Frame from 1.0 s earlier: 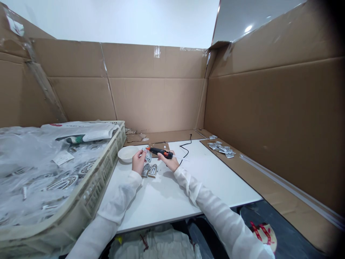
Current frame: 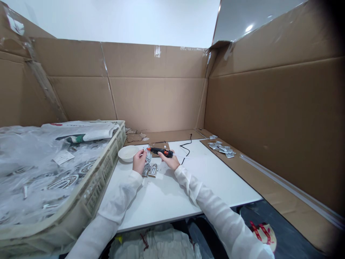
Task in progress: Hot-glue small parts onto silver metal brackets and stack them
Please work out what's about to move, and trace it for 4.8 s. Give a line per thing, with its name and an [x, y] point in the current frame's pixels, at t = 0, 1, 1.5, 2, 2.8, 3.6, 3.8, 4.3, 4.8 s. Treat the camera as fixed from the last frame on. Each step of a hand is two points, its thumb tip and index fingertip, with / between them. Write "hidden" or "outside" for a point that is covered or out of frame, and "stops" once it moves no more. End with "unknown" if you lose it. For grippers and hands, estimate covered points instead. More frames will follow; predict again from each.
black and orange hot glue gun: [162, 152] [168, 145] [167, 144] [233, 141] [221, 143] [163, 149] [166, 147] [160, 152] [162, 150]
silver arched metal bracket: [148, 156] [149, 154] [154, 150] [219, 142] hidden hidden hidden hidden hidden
silver arched metal bracket: [146, 170] [146, 170] [146, 170] [146, 170] [146, 170] [146, 170] [146, 168] [150, 162] [154, 155]
left hand: [148, 149]/[149, 152] [148, 150]/[146, 152] [140, 147]/[141, 146] [131, 151]/[128, 154] [148, 157]/[147, 160] [155, 156]/[156, 159] [152, 169]/[147, 162] [147, 169]/[146, 163] [155, 161]/[149, 157]
right hand: [159, 152]/[163, 159] [163, 147]/[163, 152] [162, 150]/[161, 152] [222, 139]/[223, 140] [213, 142]/[212, 143] [158, 153]/[159, 157] [161, 151]/[162, 156] [156, 157]/[158, 158] [159, 152]/[160, 153]

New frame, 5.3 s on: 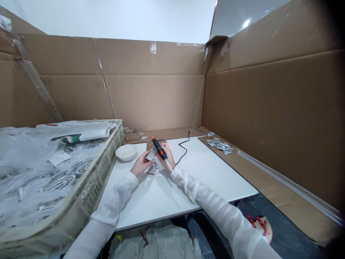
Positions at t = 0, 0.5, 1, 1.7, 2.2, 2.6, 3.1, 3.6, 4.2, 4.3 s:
silver arched metal bracket: [151, 154] [151, 154] [143, 150] [143, 150] [143, 150] [143, 151] [142, 148] [141, 155] stops
left hand: [155, 162]/[152, 154] [155, 158]/[152, 158] [148, 152]/[144, 154] [148, 152]/[145, 154] [148, 152]/[145, 154] [148, 152]/[145, 154] [143, 150]/[140, 153] [143, 150]/[143, 151] stops
right hand: [156, 153]/[157, 152] [155, 154]/[157, 153] [153, 156]/[155, 159] [153, 157]/[155, 160] [153, 157]/[153, 159] [153, 157]/[153, 159] [160, 148]/[163, 150] [154, 154]/[155, 159] [155, 153]/[157, 160] [155, 153]/[158, 159]

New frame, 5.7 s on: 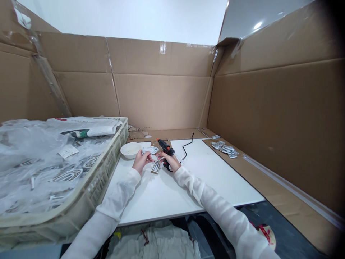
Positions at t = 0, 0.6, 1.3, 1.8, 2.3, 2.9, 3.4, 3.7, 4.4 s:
black and orange hot glue gun: [165, 147] [177, 139] [231, 142] [223, 143] [170, 142] [169, 147] [170, 146] [174, 144] [170, 147]
silver arched metal bracket: [151, 150] [162, 146] [219, 144] hidden hidden hidden hidden hidden hidden
silver arched metal bracket: [156, 168] [156, 168] [156, 168] [156, 168] [156, 168] [156, 168] [156, 168] [159, 164] [162, 152]
left hand: [151, 151]/[147, 152] [148, 146]/[148, 148] [132, 151]/[132, 151] [132, 151]/[133, 151] [132, 151]/[132, 152] [145, 147]/[147, 146] [157, 153]/[159, 146] [159, 167]/[158, 164] [161, 151]/[164, 152]
right hand: [160, 153]/[157, 155] [169, 145]/[169, 147] [225, 140]/[224, 141] [218, 142]/[217, 142] [165, 147]/[167, 149] [163, 150]/[162, 150] [164, 152]/[161, 148] [167, 147]/[167, 148] [164, 150]/[165, 149]

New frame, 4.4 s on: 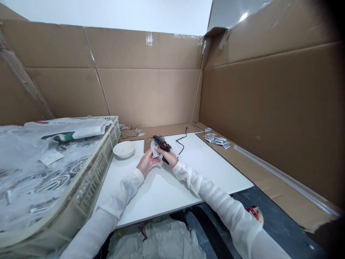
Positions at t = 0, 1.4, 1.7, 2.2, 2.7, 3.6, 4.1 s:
black and orange hot glue gun: [162, 144] [158, 149] [158, 149] [158, 149] [159, 149] [167, 142] [160, 148]
silver arched metal bracket: [155, 150] [144, 148] [144, 147] [144, 147] [145, 147] [147, 148] [146, 152]
left hand: [154, 149]/[157, 149] [146, 146]/[145, 149] [146, 146]/[146, 148] [147, 147]/[147, 148] [147, 147]/[147, 148] [149, 148]/[145, 151] [145, 146]/[145, 151]
right hand: [157, 147]/[158, 147] [155, 149]/[156, 156] [156, 149]/[157, 156] [156, 148]/[157, 156] [156, 148]/[160, 157] [165, 140]/[164, 148] [158, 147]/[160, 157]

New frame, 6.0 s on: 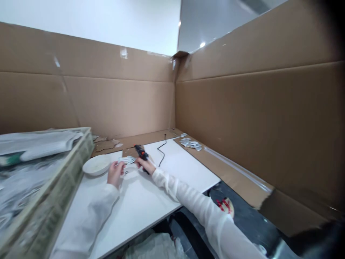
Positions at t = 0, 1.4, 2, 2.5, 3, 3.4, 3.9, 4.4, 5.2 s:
black and orange hot glue gun: [142, 153] [194, 136] [175, 140] [155, 145] [158, 145] [157, 145] [155, 147] stops
clear plastic bag: hidden hidden hidden outside outside [107, 178] [118, 185] [128, 188] [127, 158]
silver arched metal bracket: hidden hidden hidden hidden hidden hidden [122, 178] [130, 174] [131, 179]
right hand: [136, 158]/[136, 162] [189, 136]/[193, 137] unknown

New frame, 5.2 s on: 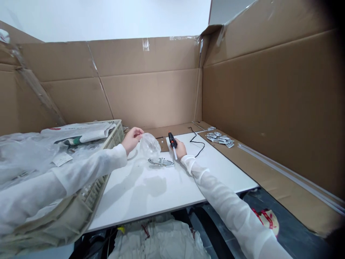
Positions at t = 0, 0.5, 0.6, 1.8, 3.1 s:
black and orange hot glue gun: [172, 140] [163, 152] [161, 154] [164, 148] [162, 150]
clear plastic bag: [148, 147] [13, 145] [12, 143] hidden hidden
clear plastic bag: hidden hidden hidden [122, 156] [119, 131]
silver arched metal bracket: hidden hidden hidden [126, 161] [147, 176]
silver arched metal bracket: hidden hidden hidden [128, 163] [153, 179]
left hand: [141, 135]/[142, 133] outside outside [123, 144]/[121, 147] [111, 122]/[108, 126]
right hand: [171, 146]/[171, 145] [162, 158]/[165, 158] [161, 159]/[164, 159] [164, 154]/[164, 153] [163, 155]/[162, 154]

